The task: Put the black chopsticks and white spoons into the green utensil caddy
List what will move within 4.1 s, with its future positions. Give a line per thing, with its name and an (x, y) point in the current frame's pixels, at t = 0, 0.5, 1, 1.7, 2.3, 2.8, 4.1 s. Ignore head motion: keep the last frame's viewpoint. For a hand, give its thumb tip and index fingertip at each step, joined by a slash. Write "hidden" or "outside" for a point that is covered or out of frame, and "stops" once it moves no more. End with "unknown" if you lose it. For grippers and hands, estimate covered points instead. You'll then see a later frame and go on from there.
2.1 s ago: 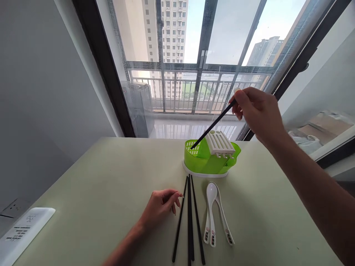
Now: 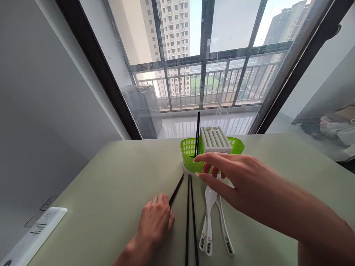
pair of black chopsticks: (171, 201) (168, 174) (182, 177) (179, 176) (184, 186) (167, 136) (196, 136)
left hand: (165, 210)/(167, 209) (166, 187)/(165, 184) (182, 185)/(183, 183) (183, 193)/(184, 192) (174, 163)/(174, 156) (144, 93)/(143, 98) (173, 158)/(170, 160)
right hand: (201, 175)/(195, 169) (197, 172)/(192, 167) (177, 167)/(178, 167) (175, 165)/(184, 176) (177, 168)/(190, 180) (192, 180)/(194, 177) (221, 178)/(212, 163)

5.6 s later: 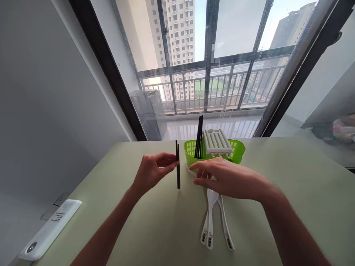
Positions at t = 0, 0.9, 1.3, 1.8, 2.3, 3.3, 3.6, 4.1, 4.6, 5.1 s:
pair of black chopsticks: (178, 165) (182, 169) (162, 130) (195, 135) hidden hidden hidden hidden hidden hidden
white soup spoon: (225, 220) (225, 220) (225, 220) (225, 220) (225, 220) (225, 220) (228, 217) (215, 180) (199, 147) (198, 157)
white soup spoon: (211, 216) (211, 216) (211, 216) (211, 216) (211, 216) (211, 216) (210, 210) (198, 205) stops
left hand: (180, 165)/(179, 160) (187, 176)/(185, 173) (170, 133)/(166, 133) (197, 139)/(192, 139) (194, 135)/(190, 136) (205, 196)/(200, 196) (214, 216)/(209, 207) (198, 209)/(196, 204) stops
right hand: (194, 181)/(190, 173) (181, 158)/(187, 166) (219, 132)/(219, 123) (241, 122)/(235, 114) (237, 128)/(230, 120) (226, 200)/(223, 192) (224, 194)/(228, 201) (227, 176)/(232, 182) (205, 149)/(205, 145) (204, 159)/(205, 158)

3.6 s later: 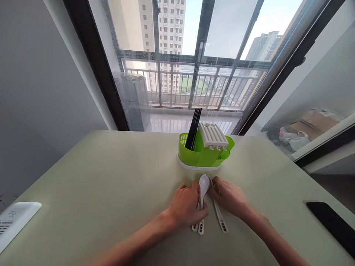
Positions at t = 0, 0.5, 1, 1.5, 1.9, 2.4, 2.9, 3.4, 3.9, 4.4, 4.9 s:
white soup spoon: (216, 206) (217, 171) (201, 139) (194, 150) stops
white soup spoon: (202, 201) (189, 197) (189, 197) (189, 198) (189, 188) (195, 193) (214, 143) (184, 140) (182, 146) stops
white soup spoon: (196, 219) (196, 219) (196, 219) (196, 219) (196, 219) (196, 219) (196, 219) (194, 199) (193, 199) (197, 199) (196, 199)
left hand: (204, 206)/(200, 198) (189, 201)/(187, 197) (188, 203)/(188, 197) (188, 203)/(188, 196) (191, 196)/(187, 192) (198, 200)/(192, 198) (186, 180)/(184, 193) (195, 194)/(190, 203) (193, 200)/(190, 198) (193, 198)/(190, 201) (196, 203)/(190, 206)
right hand: (211, 186)/(214, 191) (226, 167)/(227, 173) (205, 141)/(204, 138) (200, 152)/(200, 151) (203, 158)/(199, 149) (201, 193)/(194, 182) (222, 147)/(215, 134) (183, 146)/(184, 142) (188, 151)/(183, 142) (216, 190)/(212, 190) (207, 193)/(208, 194)

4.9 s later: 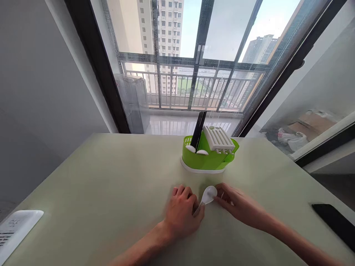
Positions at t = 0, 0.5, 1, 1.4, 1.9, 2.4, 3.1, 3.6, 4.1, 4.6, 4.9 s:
green utensil caddy: (209, 153) (209, 153) (209, 153) (209, 153) (209, 153) (209, 156) (240, 150) (245, 149) (248, 145) stops
white soup spoon: (203, 202) (209, 199) (204, 125) (189, 135) (187, 143) (229, 132) stops
left hand: (203, 206)/(197, 210) (204, 200)/(201, 214) (184, 177)/(191, 187) (185, 178)/(192, 188) (187, 178)/(192, 190) (190, 180)/(192, 193) (194, 182)/(192, 196) stops
right hand: (214, 196)/(215, 197) (213, 205)/(207, 192) (198, 123)/(206, 116) (184, 143)/(191, 140) (183, 142)/(187, 146) (200, 135)/(199, 137) (236, 129)/(233, 129) (240, 130)/(239, 130) (197, 164)/(195, 166) (199, 162)/(197, 164) (199, 161)/(198, 166)

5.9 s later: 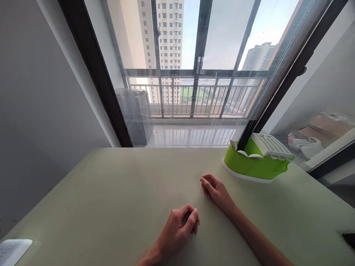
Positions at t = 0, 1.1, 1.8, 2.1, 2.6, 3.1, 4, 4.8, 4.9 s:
green utensil caddy: (256, 160) (256, 160) (256, 160) (256, 160) (256, 160) (256, 159) (243, 160) (204, 163) (202, 166)
left hand: (199, 211)/(196, 227) (200, 212)/(196, 229) (199, 213)/(196, 229) (200, 214)/(197, 230) (201, 215)/(199, 230) (201, 215)/(200, 230) (202, 216)/(200, 230) (200, 220)/(199, 234) (202, 229)/(201, 241)
right hand: (202, 178)/(202, 184) (201, 179)/(201, 184) (201, 179)/(202, 184) (203, 179)/(202, 183) (256, 164)/(251, 179) (280, 170)/(283, 163) (255, 177)/(253, 170) (215, 186)/(211, 172) (215, 190)/(210, 175)

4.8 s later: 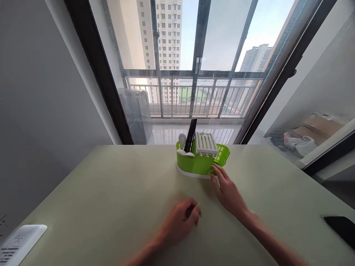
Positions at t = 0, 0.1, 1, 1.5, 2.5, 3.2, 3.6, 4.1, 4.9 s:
green utensil caddy: (201, 157) (200, 159) (206, 166) stops
bundle of black chopsticks: (190, 136) (190, 136) (195, 138) (144, 142) (114, 247) stops
white soup spoon: (189, 154) (189, 154) (189, 154) (189, 154) (189, 154) (189, 154) (189, 154) (189, 154) (191, 163)
white soup spoon: (181, 152) (181, 152) (181, 152) (181, 152) (181, 152) (181, 152) (181, 152) (182, 162) hidden
white soup spoon: (183, 140) (183, 140) (183, 140) (183, 140) (183, 140) (183, 140) (182, 148) (181, 158) hidden
left hand: (198, 207)/(197, 220) (200, 215)/(199, 225) (198, 130)/(191, 132) (126, 127)/(129, 130) (131, 178)/(122, 174) (195, 165)/(192, 137) (192, 148)/(191, 144) (186, 172)/(182, 156) (195, 169)/(184, 164)
right hand: (212, 178)/(208, 165) (212, 181)/(207, 168) (214, 187)/(209, 171) (214, 188)/(210, 173) (216, 192)/(212, 176) stops

